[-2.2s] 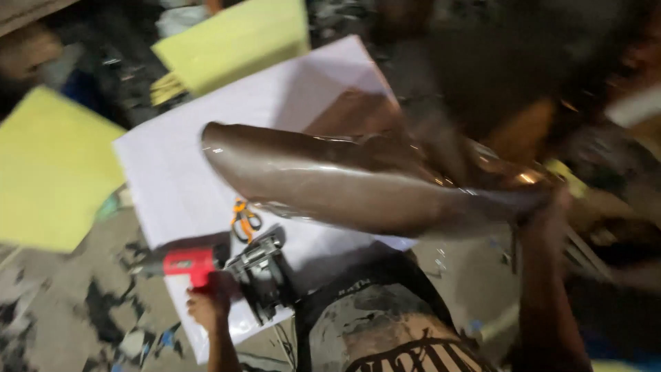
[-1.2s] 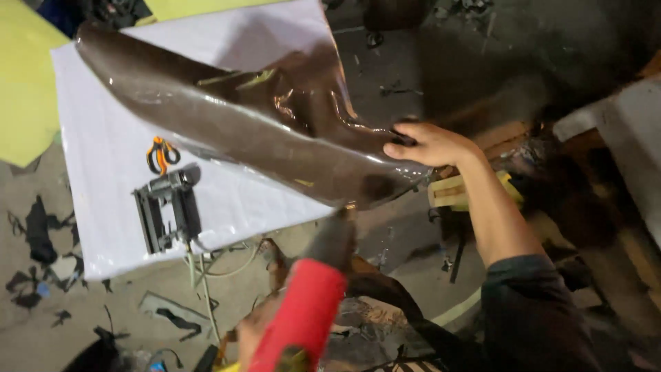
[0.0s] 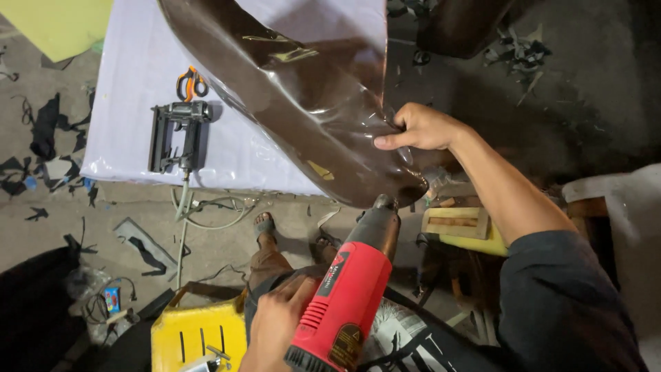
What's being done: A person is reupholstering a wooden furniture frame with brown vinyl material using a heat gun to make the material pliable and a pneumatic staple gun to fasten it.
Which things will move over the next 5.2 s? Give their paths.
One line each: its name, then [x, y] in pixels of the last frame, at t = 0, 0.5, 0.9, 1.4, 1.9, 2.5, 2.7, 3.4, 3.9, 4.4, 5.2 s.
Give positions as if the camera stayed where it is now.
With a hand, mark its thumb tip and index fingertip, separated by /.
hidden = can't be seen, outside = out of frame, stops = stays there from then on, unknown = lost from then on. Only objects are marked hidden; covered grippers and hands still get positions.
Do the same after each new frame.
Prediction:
brown vinyl-covered wooden frame: [294, 93] [281, 97] [279, 107] [285, 108] [293, 101] [303, 109] [312, 105] [310, 104] [308, 106] [297, 102] [347, 114]
red heat gun: [346, 291] [361, 289] [360, 304] [371, 302] [359, 305] [363, 293] [361, 296] [363, 301] [368, 293] [380, 293] [105, 135]
left hand: [326, 300]/[321, 296] [343, 314]/[332, 294] [341, 333]/[330, 308] [343, 329]/[335, 308] [331, 327]/[326, 314] [335, 306]/[327, 300] [339, 313]/[329, 298] [342, 310]/[329, 305] [338, 304]/[329, 293] [338, 319]/[339, 293] [124, 159]/[104, 148]
right hand: [376, 147]/[416, 132] [367, 152]/[393, 154] [359, 154]/[384, 155] [370, 144]/[371, 153] [378, 133]/[387, 135] [381, 126]/[376, 112] [388, 120]/[385, 111] [385, 120]/[378, 110] [381, 125]/[375, 119] [365, 138]/[358, 134] [428, 157]/[428, 134]

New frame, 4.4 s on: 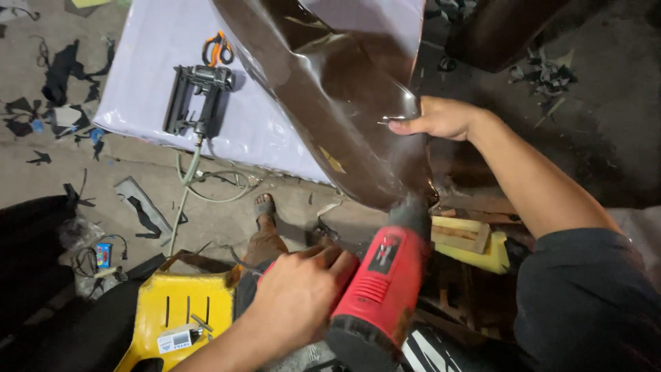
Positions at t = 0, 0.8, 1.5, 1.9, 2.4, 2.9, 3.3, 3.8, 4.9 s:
brown vinyl-covered wooden frame: [330, 83] [371, 107] [341, 116] [292, 46] [324, 46] [324, 55] [327, 65] [312, 90] [337, 79]
red heat gun: [382, 284] [129, 86] [143, 60] [171, 34] stops
left hand: [340, 301]/[345, 276] [143, 112]/[125, 98] [154, 81]/[134, 67] outside [379, 135]/[387, 115] [399, 117]/[390, 120] [400, 100]/[409, 105] [399, 100]/[393, 111] [410, 124]/[407, 99]
right hand: [392, 130]/[384, 126] [446, 162]/[449, 140] [413, 156]/[420, 146] [414, 131]/[421, 128] [416, 164]/[435, 129] [395, 157]/[416, 164] [402, 145]/[422, 160] [405, 173]/[395, 175] [419, 135]/[410, 128]

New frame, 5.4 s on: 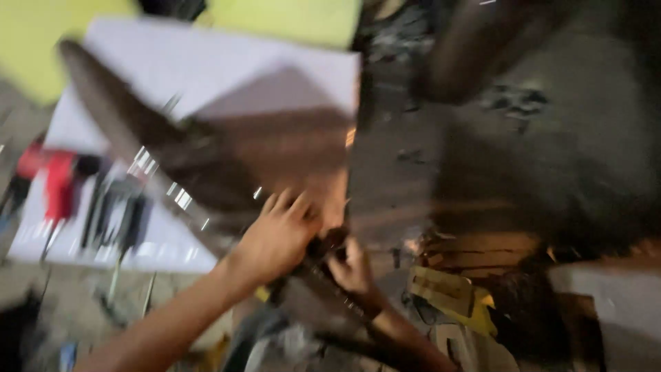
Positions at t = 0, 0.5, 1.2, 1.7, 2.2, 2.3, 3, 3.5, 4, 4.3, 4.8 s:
brown vinyl-covered wooden frame: [201, 181] [210, 187] [229, 201] [226, 200] [243, 198] [241, 198] [248, 195] [257, 210] [262, 193] [267, 187] [258, 219]
left hand: [305, 238]/[313, 224] [316, 231]/[306, 232] [316, 233]/[318, 232] [315, 219]/[320, 224] [324, 217]/[329, 216] [322, 215]/[333, 212] [331, 215]/[334, 202] [329, 305]/[324, 261] [376, 284]/[359, 246] [369, 218]/[352, 216] [251, 162]/[246, 158]
right hand: [324, 252]/[329, 240] [323, 248]/[329, 244] [314, 256]/[328, 266] [336, 244]/[343, 257] [353, 237]/[356, 252] [346, 239]/[347, 247] [353, 226]/[356, 234] [369, 234]/[369, 229] [388, 229]/[384, 227] [393, 235]/[387, 237] [348, 250]/[342, 254]

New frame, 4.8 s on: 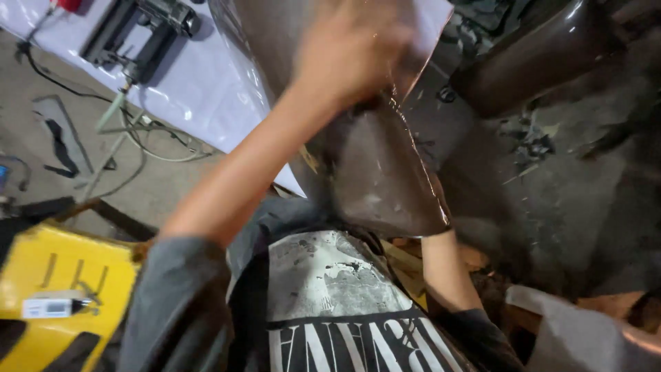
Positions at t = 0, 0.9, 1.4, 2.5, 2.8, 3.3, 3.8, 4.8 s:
brown vinyl-covered wooden frame: [336, 114] [373, 21] [350, 19] [345, 52] [343, 53] [348, 53] [339, 69] [333, 72]
pneumatic staple gun: [139, 36] [139, 36] [139, 36] [236, 118] [244, 130] [219, 131] [249, 146] [267, 145]
left hand: [392, 38]/[384, 31] [350, 29]/[360, 73] [254, 141]/[242, 137] [224, 121]/[228, 112] [235, 133]/[239, 123] [207, 142]/[217, 132] [240, 167]/[241, 159] [262, 168]/[260, 160]
right hand: [395, 190]/[383, 193] [346, 132]/[337, 157] [278, 77]/[282, 99] [282, 84]/[286, 109] [283, 78]/[294, 101] [275, 90]/[295, 109] [279, 121]/[287, 117] [276, 130]/[284, 112]

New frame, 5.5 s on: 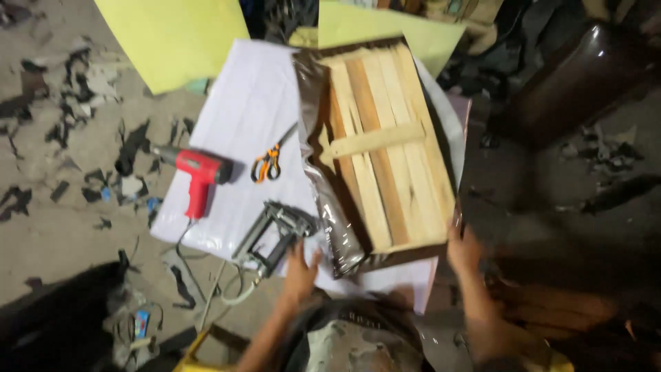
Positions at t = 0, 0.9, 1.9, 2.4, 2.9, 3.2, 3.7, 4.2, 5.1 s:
brown vinyl-covered wooden frame: [372, 155] [377, 186] [424, 259] [397, 219] [367, 223] [357, 229] [372, 246] [391, 240] [399, 241]
red heat gun: [198, 168] [198, 168] [198, 168] [198, 168] [198, 168] [192, 162] [209, 245] [237, 243] [255, 244]
left hand: [316, 252]/[300, 239] [378, 308]/[363, 267] [314, 192]/[322, 169] [289, 143]/[298, 131] [214, 175]/[205, 175] [205, 190]/[198, 195] [201, 257]/[199, 263] [227, 255]/[230, 260] [240, 257]/[238, 261]
right hand: [448, 221]/[451, 239] [422, 253]/[399, 238] [363, 205]/[403, 218] [373, 150]/[377, 151] [340, 157]/[354, 159] [329, 162]/[340, 162] [354, 160]/[377, 180] [376, 152]/[395, 157] [416, 171]/[408, 184]

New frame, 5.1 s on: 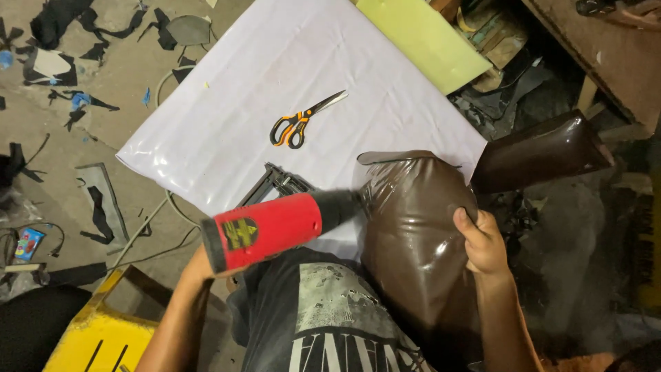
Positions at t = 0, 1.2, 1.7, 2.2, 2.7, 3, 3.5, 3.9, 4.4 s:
brown vinyl-covered wooden frame: [423, 269] [420, 266] [421, 272] [420, 267] [424, 259] [425, 259] [440, 261] [430, 257] [430, 260]
red heat gun: [274, 227] [330, 222] [390, 214] [309, 193] [280, 181] [285, 174] [282, 170] [279, 177] [308, 242]
left hand: [242, 231]/[237, 235] [306, 226]/[288, 223] [344, 215]/[320, 207] [293, 208]/[271, 209] [290, 215]/[287, 218] [295, 209]/[294, 209] [293, 201]/[294, 204] [289, 209]/[291, 211] [285, 253]/[288, 252]
right hand: [463, 212]/[450, 220] [462, 217]/[449, 226] [460, 212]/[448, 221] [467, 216]/[452, 220] [473, 203]/[452, 215] [472, 203]/[452, 225] [494, 210]/[471, 221] [479, 203]/[452, 216] [479, 203]/[459, 216]

